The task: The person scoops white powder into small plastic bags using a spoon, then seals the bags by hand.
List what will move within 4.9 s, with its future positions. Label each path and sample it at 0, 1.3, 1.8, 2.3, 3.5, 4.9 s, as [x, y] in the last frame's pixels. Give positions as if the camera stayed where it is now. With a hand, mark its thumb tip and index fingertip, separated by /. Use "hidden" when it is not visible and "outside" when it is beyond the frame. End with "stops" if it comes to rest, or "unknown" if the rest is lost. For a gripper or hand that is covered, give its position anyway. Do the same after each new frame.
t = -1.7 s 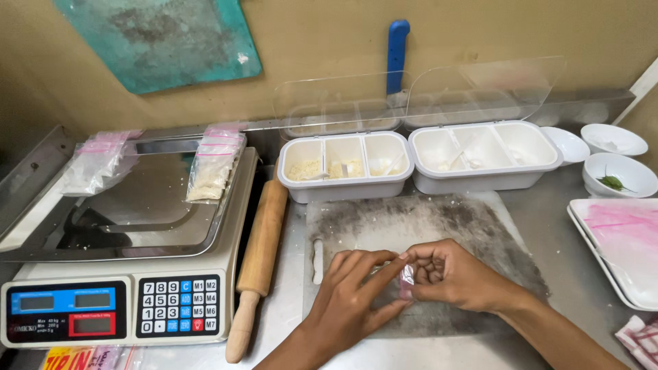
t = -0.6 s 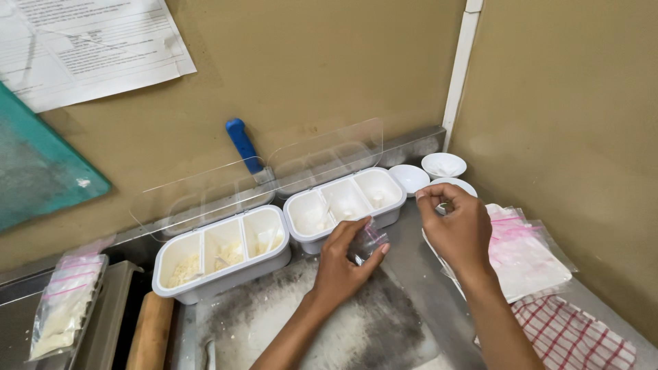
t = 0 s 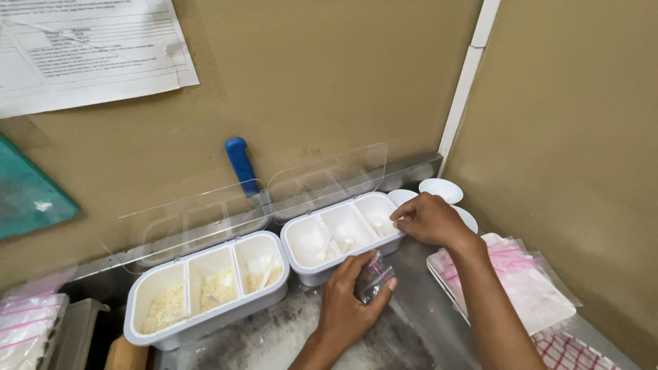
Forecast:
small clear zip bag with pink seal: [374, 279] [369, 278] [369, 277] [368, 279] [355, 273] [338, 271]
small white plastic spoon: [386, 221] [384, 211] [379, 215] [397, 205] [394, 193] hidden
left hand: [394, 280]/[377, 251] [388, 278]/[374, 253] [388, 277]/[374, 253] [387, 278]/[371, 253] [370, 270]/[355, 247] [346, 269]/[343, 243]
right hand: [400, 224]/[393, 222] [381, 198]/[378, 197] [370, 206]/[370, 213] [397, 192]/[397, 207] [397, 174]/[395, 189] [333, 260]/[321, 259]

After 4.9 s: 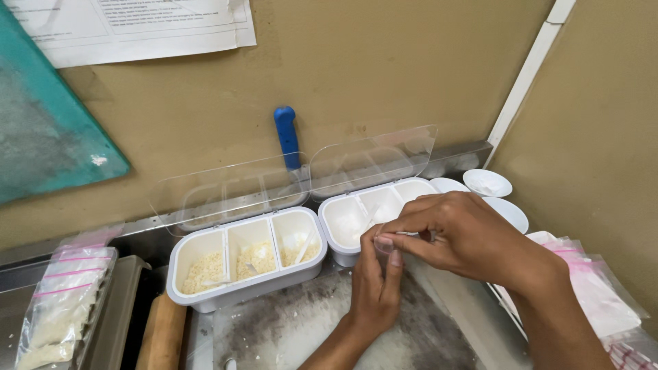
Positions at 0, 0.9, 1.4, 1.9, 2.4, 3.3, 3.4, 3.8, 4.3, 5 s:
small clear zip bag with pink seal: [383, 254] [417, 264] [414, 264] [413, 263] [416, 263] [413, 262] [408, 260] [397, 256] [388, 254] [382, 255]
small white plastic spoon: hidden [437, 195] [432, 201] [432, 203] [441, 192] [442, 188] [443, 186] [436, 177] [417, 190] [393, 219]
left hand: [394, 252]/[389, 226] [434, 267]/[420, 239] [432, 264]/[415, 239] [433, 264]/[415, 237] [433, 264]/[413, 236] [431, 261]/[411, 236] [426, 260]/[408, 235] [414, 259]/[393, 231] [405, 255]/[386, 229] [398, 252]/[380, 227]
right hand: [386, 240]/[372, 238] [431, 185]/[426, 187] [443, 189]/[431, 196] [428, 193]/[430, 214] [448, 177]/[441, 190] [449, 172]/[442, 184] [451, 169]/[444, 181] [441, 156]/[436, 176] [423, 163]/[413, 183] [390, 204]/[390, 225]

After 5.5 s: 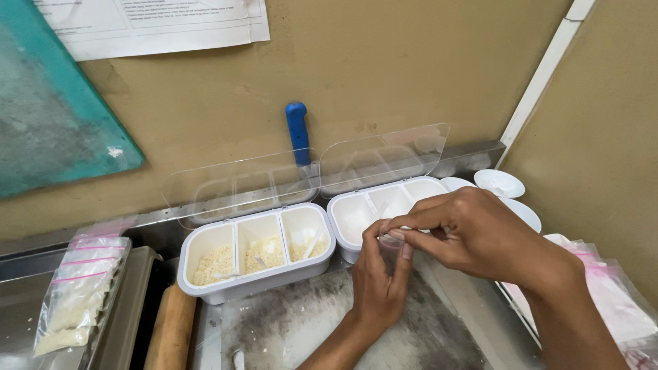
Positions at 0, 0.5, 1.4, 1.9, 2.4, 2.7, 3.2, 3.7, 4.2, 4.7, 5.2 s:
small clear zip bag with pink seal: [390, 251] [392, 256] [436, 266] [429, 266] [418, 259] [404, 255] [399, 253] [394, 254] [395, 250] [387, 249] [387, 247]
small white plastic spoon: [396, 231] [439, 172] [443, 197] [453, 185] [450, 174] [443, 178] [426, 192] [411, 211] [407, 226] [425, 187] [449, 184]
left hand: [405, 246]/[389, 221] [370, 237]/[409, 232] [454, 282]/[440, 246] [449, 274]/[432, 243] [438, 260]/[418, 233] [425, 250]/[407, 231] [421, 247]/[403, 228] [416, 244]/[399, 228] [415, 243]/[399, 227] [374, 239]/[396, 225] [389, 242]/[401, 232]
right hand: [398, 235]/[384, 236] [443, 159]/[440, 172] [452, 181]/[446, 193] [461, 168]/[457, 181] [462, 148]/[455, 165] [455, 148]/[447, 164] [432, 162]/[425, 178] [413, 182]/[414, 208] [415, 223]/[405, 223] [439, 171]/[433, 171] [458, 170]/[460, 187]

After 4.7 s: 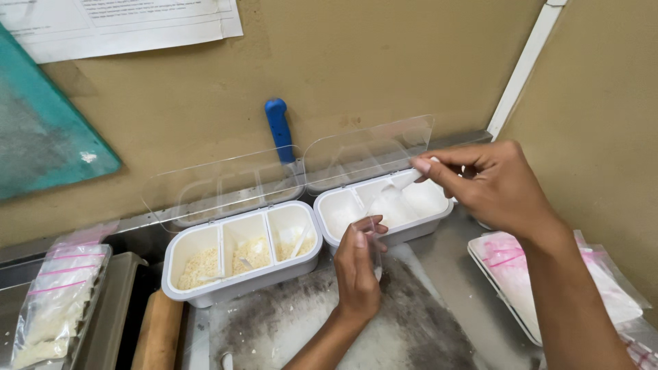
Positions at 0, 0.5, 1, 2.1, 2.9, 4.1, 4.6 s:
small white plastic spoon: [406, 180] [434, 176] [434, 191] [446, 167] [423, 170] [371, 220] [421, 164]
left hand: [357, 235]/[381, 220] [373, 237]/[386, 227] [395, 240]/[390, 227] [399, 243]/[392, 227] [399, 242]/[391, 227] [385, 236]/[384, 230] [354, 231]/[385, 221]
right hand: [419, 163]/[414, 164] [441, 161]/[444, 179] [445, 175]/[435, 189] [461, 142]/[450, 157] [434, 136]/[422, 157] [373, 209]/[374, 211] [445, 136]/[433, 143]

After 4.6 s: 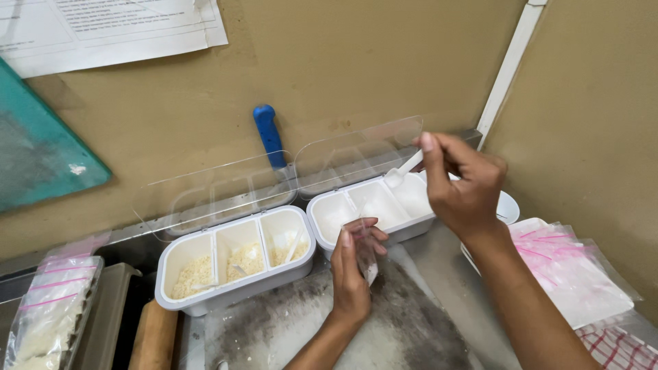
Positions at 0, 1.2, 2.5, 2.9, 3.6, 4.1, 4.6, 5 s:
small clear zip bag with pink seal: [365, 253] [387, 254] [382, 253] [381, 252] [379, 254] [368, 257] [373, 258] [375, 257]
small white plastic spoon: [408, 165] [423, 187] [413, 175] [393, 198] [385, 225] [406, 170] [421, 194] [423, 187]
left hand: [345, 234]/[376, 223] [400, 251]/[393, 234] [398, 248]/[386, 233] [397, 248]/[385, 234] [393, 246]/[382, 233] [342, 238]/[383, 231] [354, 238]/[387, 234] [365, 240]/[391, 235]
right hand: [430, 137]/[419, 144] [433, 164]/[425, 185] [421, 137]/[412, 162] [392, 162]/[389, 183] [378, 216]/[376, 220] [418, 142]/[414, 157] [426, 171]/[425, 191] [433, 163]/[427, 181]

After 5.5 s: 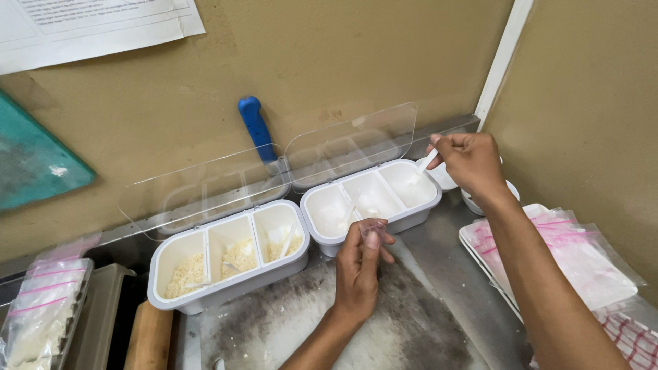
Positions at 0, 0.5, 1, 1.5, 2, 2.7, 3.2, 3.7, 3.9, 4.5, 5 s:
small clear zip bag with pink seal: [375, 243] [382, 243] [378, 246] [375, 243] [375, 246] [356, 268] outside [286, 354] [286, 351] [296, 334] [305, 358]
small white plastic spoon: [424, 164] [413, 163] [388, 193] [374, 207] [407, 159] [407, 195] stops
left hand: [372, 234]/[387, 226] [399, 242]/[386, 222] [395, 242]/[384, 224] [386, 236]/[383, 225] [380, 233]/[383, 221] [344, 231]/[372, 222] [244, 353]/[287, 314] outside/[283, 339] [286, 358]/[280, 333] outside/[292, 344] outside/[292, 350]
right hand: [435, 137]/[427, 153] [418, 128]/[419, 162] [384, 155]/[383, 176] [365, 190]/[365, 193] [415, 125]/[414, 150] [398, 201]/[418, 162] outside outside/[308, 357] [314, 368]/[308, 352] outside/[309, 349] [316, 358]/[310, 347]

